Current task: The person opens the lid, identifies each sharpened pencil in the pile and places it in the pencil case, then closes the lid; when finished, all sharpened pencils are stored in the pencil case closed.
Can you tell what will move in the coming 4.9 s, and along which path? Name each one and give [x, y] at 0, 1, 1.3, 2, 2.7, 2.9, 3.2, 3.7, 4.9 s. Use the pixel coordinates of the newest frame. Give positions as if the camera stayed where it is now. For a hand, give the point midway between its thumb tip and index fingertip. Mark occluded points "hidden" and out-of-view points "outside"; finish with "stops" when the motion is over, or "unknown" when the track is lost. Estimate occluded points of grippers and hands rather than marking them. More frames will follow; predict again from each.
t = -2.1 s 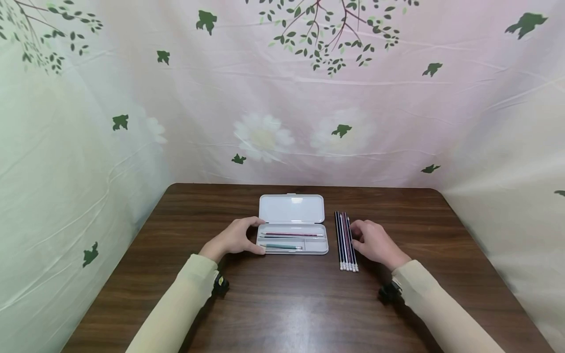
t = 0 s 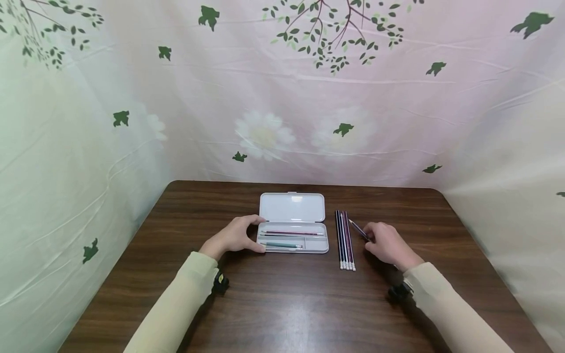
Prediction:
dark sharpened pencil: [365, 236] [337, 232] [325, 231] [294, 229] stops
right hand: [371, 240] [343, 235] [331, 232] [298, 229] [305, 231] [317, 232] [338, 235] [348, 238] [352, 241]

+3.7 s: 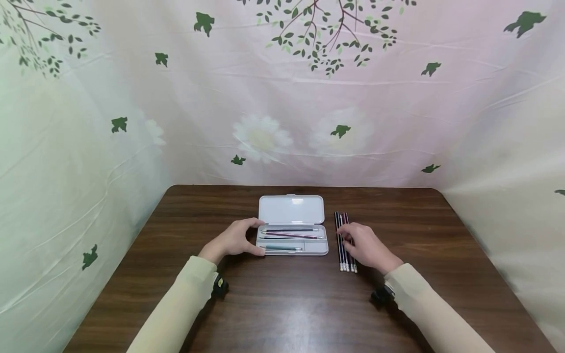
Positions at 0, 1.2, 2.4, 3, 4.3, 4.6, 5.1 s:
light striped sharpened pencil: [345, 245] [347, 243] [348, 236] [344, 232] [308, 230] [299, 234] [292, 233]
right hand: [347, 239] [351, 242] [356, 243] [351, 236] [318, 233] [311, 234] [300, 235]

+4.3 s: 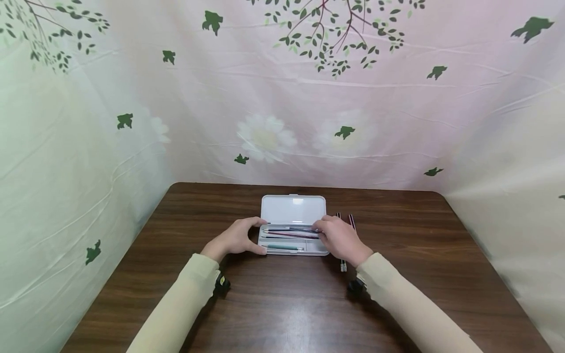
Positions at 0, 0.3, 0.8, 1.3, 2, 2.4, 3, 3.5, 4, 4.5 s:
white hinged pencil case: [294, 226] [294, 226] [294, 226] [294, 226] [294, 226] [294, 226] [294, 227] [294, 232] [294, 237] [293, 238]
light striped sharpened pencil: [311, 230] [301, 233] [295, 233] [291, 232] [294, 233] [294, 233] [294, 233] [294, 233] hidden hidden
right hand: [321, 234] [313, 235] [303, 235] [296, 234] [329, 220] [328, 220] [332, 212] [329, 217] [328, 230] [327, 238]

